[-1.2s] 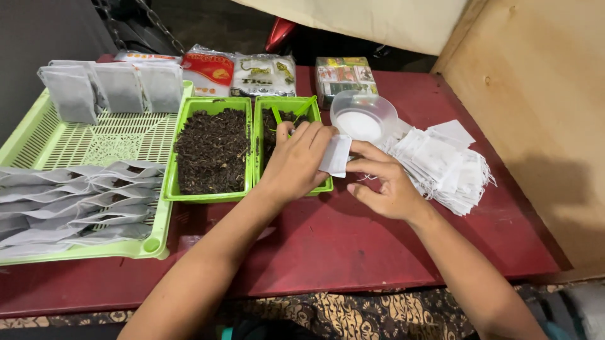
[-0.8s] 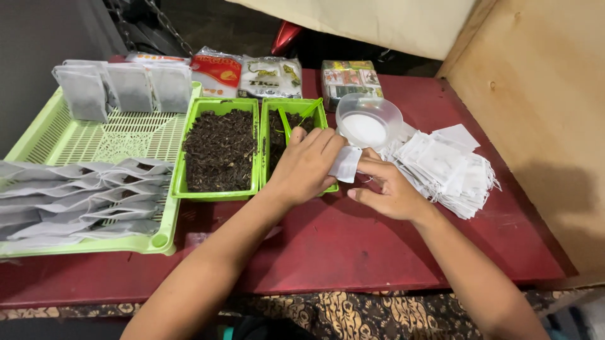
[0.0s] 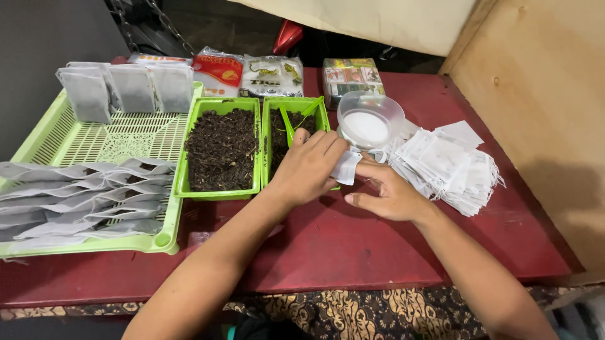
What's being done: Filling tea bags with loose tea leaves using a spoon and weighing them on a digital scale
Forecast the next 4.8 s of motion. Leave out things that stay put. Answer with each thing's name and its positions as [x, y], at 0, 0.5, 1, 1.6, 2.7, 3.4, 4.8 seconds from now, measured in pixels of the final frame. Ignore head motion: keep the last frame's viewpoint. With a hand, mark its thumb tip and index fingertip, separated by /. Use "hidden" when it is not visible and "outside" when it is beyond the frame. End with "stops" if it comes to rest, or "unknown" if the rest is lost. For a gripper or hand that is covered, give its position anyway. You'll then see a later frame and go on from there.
empty white tea bag: [347, 167] [345, 164] [343, 162] [333, 160] [281, 116] [195, 82] [194, 95]
green plastic spoon: [287, 123] [287, 123] [287, 123] [287, 123] [301, 149] [242, 98] [232, 125]
left hand: [332, 183]/[342, 148] [337, 180]/[339, 147] [328, 176]/[345, 139] [318, 171]/[334, 139] [280, 132]/[275, 97] [208, 89]/[182, 67] [208, 100]/[185, 85]
right hand: [345, 200]/[332, 169] [347, 200]/[334, 166] [341, 205]/[325, 172] [360, 167]/[348, 159] [279, 112]/[287, 117] [259, 87]/[253, 84] [240, 118]/[235, 123]

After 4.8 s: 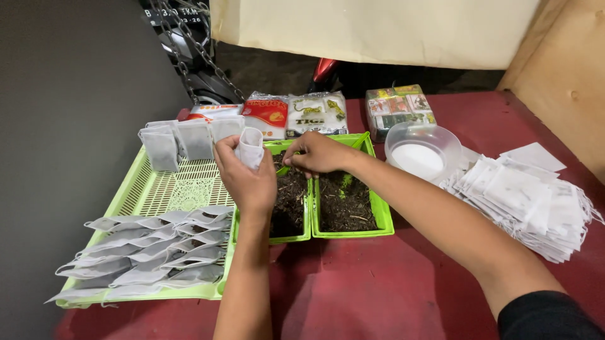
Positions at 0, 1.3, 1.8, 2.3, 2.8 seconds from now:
empty white tea bag: [250, 149] [236, 148] [239, 149] [239, 148] [232, 149]
green plastic spoon: [283, 169] [345, 158] [325, 153] [283, 197] [278, 186]
left hand: [261, 152]/[241, 141] [251, 146]/[230, 143] [248, 149]/[231, 141] [252, 148]/[232, 144] [243, 146]/[226, 147]
right hand: [289, 162]/[285, 166] [354, 146]/[350, 151] [345, 152]/[336, 150] [302, 194]/[293, 197] [295, 191]/[294, 189]

